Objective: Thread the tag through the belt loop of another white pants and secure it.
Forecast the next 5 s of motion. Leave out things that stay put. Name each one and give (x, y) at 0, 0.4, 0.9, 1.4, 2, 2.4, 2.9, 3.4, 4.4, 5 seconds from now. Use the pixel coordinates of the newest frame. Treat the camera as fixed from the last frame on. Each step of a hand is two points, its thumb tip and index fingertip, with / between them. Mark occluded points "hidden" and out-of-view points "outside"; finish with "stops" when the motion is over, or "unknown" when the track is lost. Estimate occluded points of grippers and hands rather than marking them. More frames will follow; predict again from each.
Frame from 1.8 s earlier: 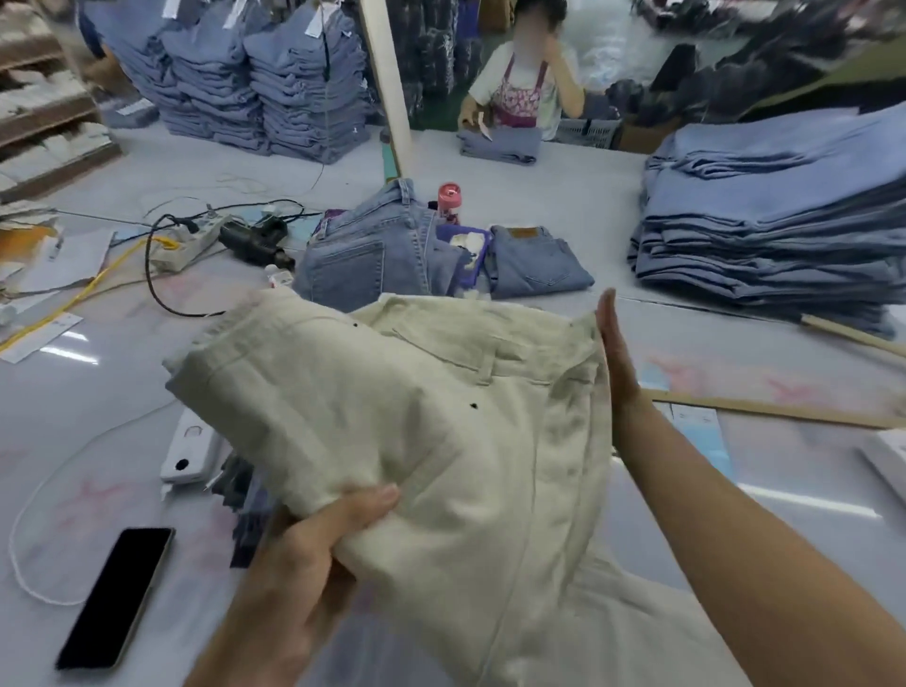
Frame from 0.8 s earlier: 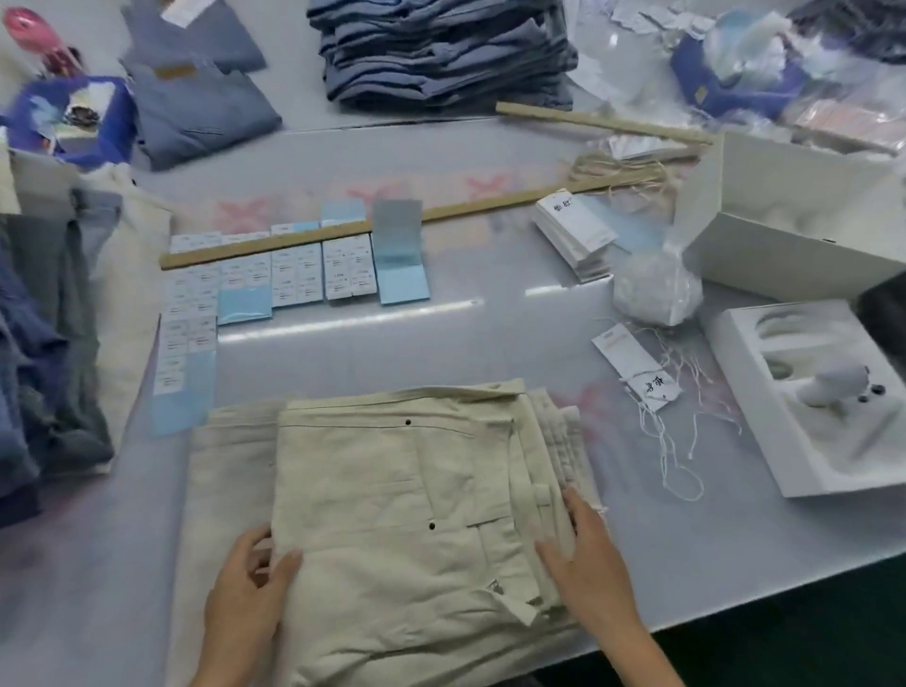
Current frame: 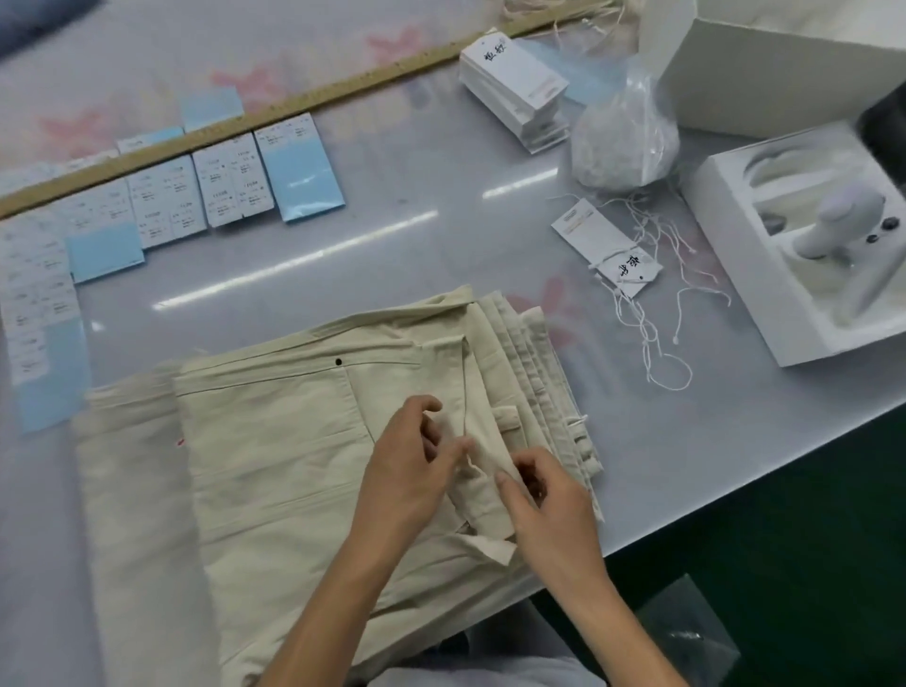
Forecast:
cream folded pants: (361, 482) (353, 475) (349, 474) (358, 471) (362, 469) (356, 463) (352, 463) (361, 465) (359, 463) (357, 472)
left hand: (472, 436)/(447, 408) (392, 444)/(378, 410) (346, 448)/(342, 412) (457, 451)/(419, 416) (466, 467)/(438, 474) (422, 454)/(432, 438) (487, 447)/(476, 453) (454, 470)/(455, 458) (467, 510)/(476, 475) (483, 545)/(463, 532)
right hand: (494, 472)/(496, 469) (506, 466)/(509, 452) (496, 457)/(494, 430) (470, 524)/(449, 486) (477, 514)/(454, 498) (496, 508)/(504, 469) (485, 509)/(480, 473) (498, 522)/(476, 480) (494, 510)/(480, 478) (531, 525)/(527, 515)

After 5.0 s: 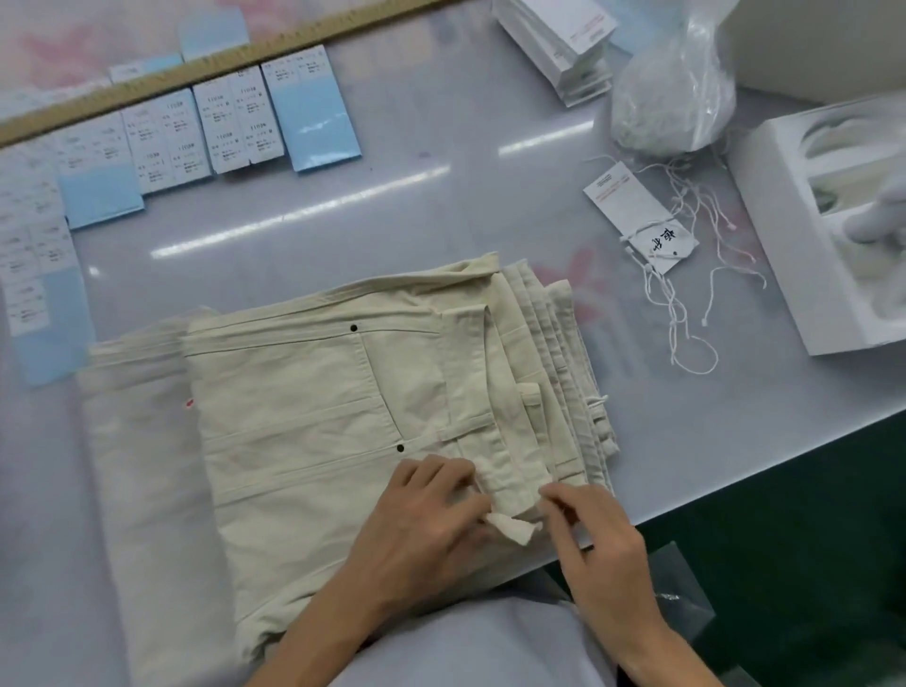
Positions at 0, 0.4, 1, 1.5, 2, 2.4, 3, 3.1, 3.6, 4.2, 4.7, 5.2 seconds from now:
cream folded pants: (371, 442) (371, 443) (379, 371) stops
white tag string: hidden hidden hidden hidden (457, 172) (373, 195) (416, 188) (420, 189) (438, 194) (434, 170) (430, 150) (429, 149)
blue sticker backing sheet: (310, 110) (310, 110) (310, 110) (310, 110) (310, 110) (310, 110) (310, 110) (310, 110) (310, 110) (330, 128) (330, 151) (328, 150)
left hand: (498, 521)/(477, 507) (482, 475)/(487, 451) (480, 292)/(476, 260) (479, 294)/(471, 268) (452, 191)/(463, 192) (301, 240)/(324, 240) (282, 234)/(295, 236) (296, 219)/(308, 206) (334, 231)/(340, 231) (329, 109)/(325, 110) (339, 108)/(324, 104) (340, 94)/(333, 94)
right hand: (546, 504)/(542, 493) (496, 490)/(517, 481) (647, 216)/(638, 203) (646, 234)/(644, 234) (475, 98)/(472, 92) (434, 144)/(427, 144) (413, 188)/(408, 153) (402, 185)/(389, 151) (443, 263)/(433, 258) (394, 96)/(369, 89) (358, 130)/(361, 119) (361, 124)/(355, 110)

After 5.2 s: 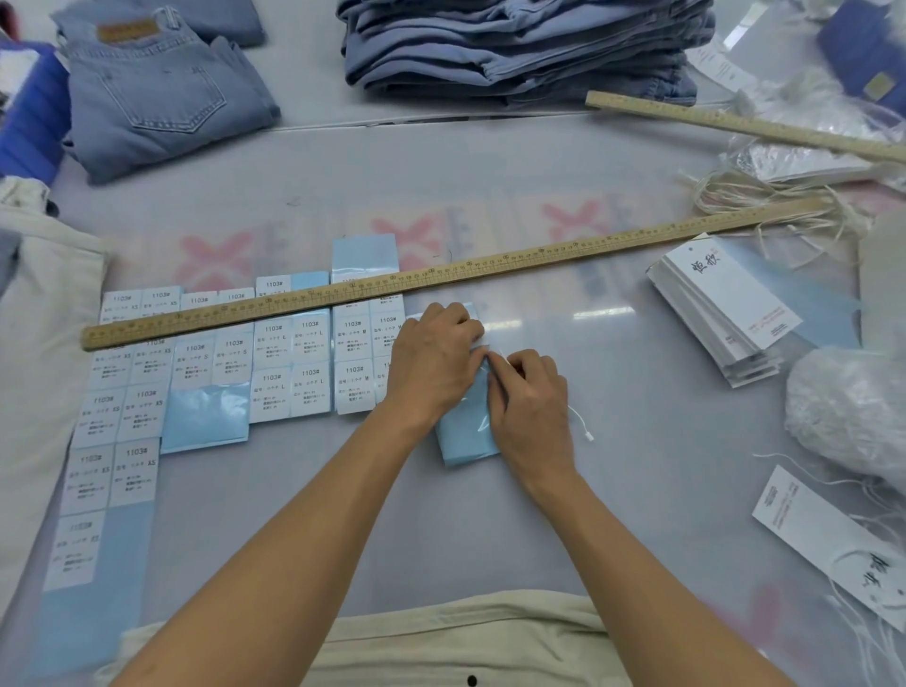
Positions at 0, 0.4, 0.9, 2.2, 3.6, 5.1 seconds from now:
white tag string: (579, 419) (580, 419) (580, 420) (564, 434) hidden hidden
blue sticker backing sheet: (462, 397) (462, 395) (455, 383) (453, 353) (469, 361) (469, 361)
white size sticker: (461, 313) (465, 321) (318, 223) (389, 413) outside outside
left hand: (486, 341)/(475, 334) (475, 336)/(479, 339) (331, 194)/(332, 201) (371, 436)/(373, 433) outside (872, 643)/(886, 616)
right hand: (503, 374)/(498, 357) (504, 377)/(503, 360) (502, 379)/(490, 358) (470, 423)/(467, 410) outside outside

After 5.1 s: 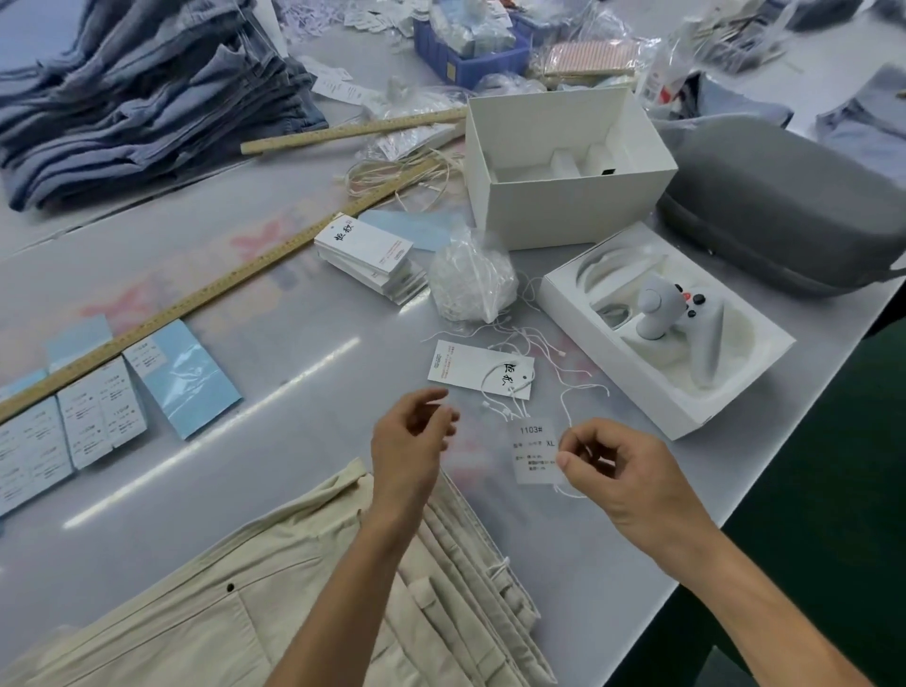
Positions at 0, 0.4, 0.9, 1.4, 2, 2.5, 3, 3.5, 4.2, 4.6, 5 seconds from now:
white size sticker: (535, 452) (566, 478) (567, 494) (559, 502) (474, 481) (454, 489) (426, 515) (394, 547) (419, 564) (400, 579) (383, 592)
white paper hang tag: (481, 370) (481, 370) (483, 373) (478, 371) (453, 449) (451, 474) (420, 499) (399, 526) (423, 548) (402, 521) (392, 571)
left hand: (444, 410)/(444, 390) (478, 382)/(472, 342) (458, 368)/(462, 352) (459, 341)/(456, 341) (426, 478)/(432, 469) (436, 489)/(437, 464) (425, 490)/(412, 471) (371, 493)/(380, 486) (395, 532)/(393, 474) (370, 531)/(383, 516) (341, 535)/(342, 540)
right hand: (554, 460)/(560, 465) (581, 492)/(589, 501) (579, 508)/(583, 514) (574, 516)/(577, 524) (492, 489)/(494, 499) (475, 491)/(475, 502) (438, 533)/(441, 523) (471, 479)/(467, 461) (413, 490)/(407, 487) (404, 523)/(399, 527) (419, 521)/(402, 489)

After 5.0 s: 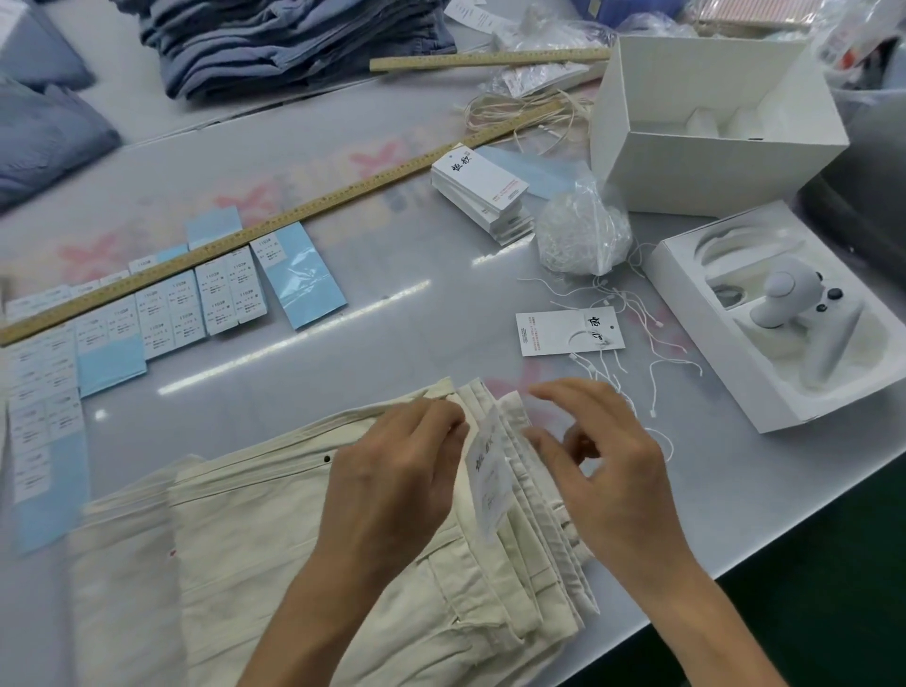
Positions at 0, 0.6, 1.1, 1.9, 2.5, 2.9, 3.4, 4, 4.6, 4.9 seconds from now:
white tag string: hidden (562, 448) (617, 550) (439, 554) (439, 549) (398, 520) (394, 525) (393, 521) (432, 519) (438, 528)
white paper hang tag: (490, 472) (552, 505) (564, 532) (585, 595) (572, 599) (515, 565) (515, 556) (477, 573) (488, 581) (488, 581)
left hand: (459, 426)/(457, 432) (525, 449)/(532, 437) (444, 491)/(456, 479) (425, 548)/(419, 549) (413, 527)/(415, 531) (348, 486)/(347, 482) (358, 485)/(359, 478) (372, 483)/(372, 476) (418, 517)/(424, 513) (427, 534)/(438, 530)
right hand: (530, 431)/(527, 397) (568, 455)/(572, 453) (577, 525)/(570, 527) (436, 553)/(431, 557) (451, 572)/(443, 551) (477, 586)/(482, 548) (465, 576)/(461, 541) (468, 529)/(466, 512) (454, 537)/(444, 528) (458, 537)/(447, 526)

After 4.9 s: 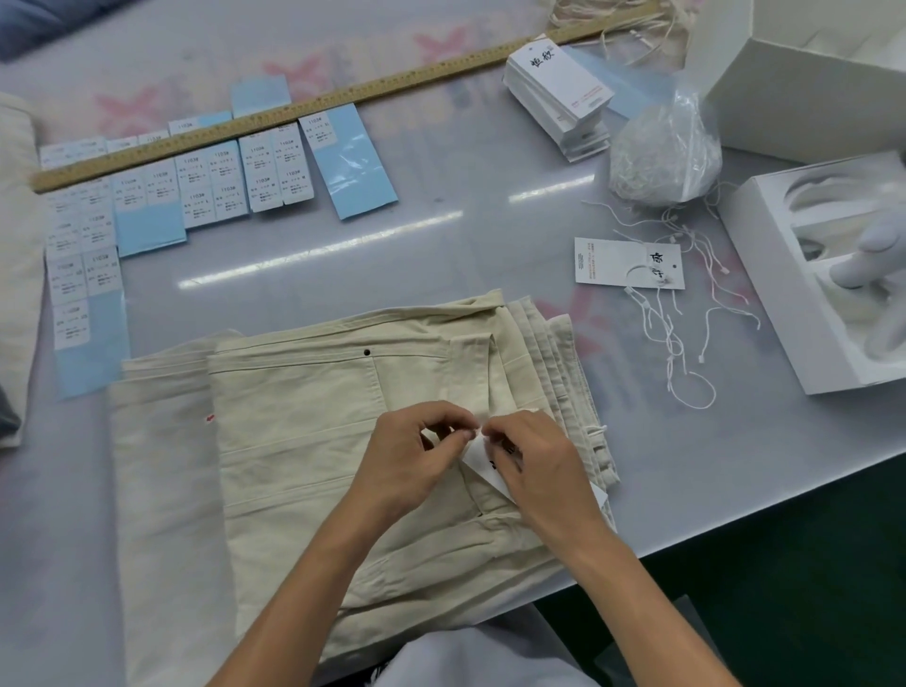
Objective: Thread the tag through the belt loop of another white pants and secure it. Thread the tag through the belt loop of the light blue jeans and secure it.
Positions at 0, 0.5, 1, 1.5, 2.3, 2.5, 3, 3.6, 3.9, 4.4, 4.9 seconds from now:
white tag string: (477, 431) (496, 444) (499, 453) (494, 451) (461, 433) hidden hidden hidden hidden hidden hidden
white paper hang tag: (527, 482) (524, 487) (530, 486) (522, 482) (496, 489) (549, 499) hidden hidden hidden hidden hidden
left hand: (466, 434)/(480, 429) (481, 450)/(493, 445) (496, 452)/(493, 431) (495, 452)/(488, 433) (443, 438)/(453, 426) (316, 423)/(324, 411) outside outside outside outside outside
right hand: (493, 442)/(485, 431) (506, 443)/(506, 439) (504, 444)/(503, 436) (497, 448)/(492, 444) (480, 446)/(466, 432) (416, 443)/(389, 431) outside outside outside outside outside

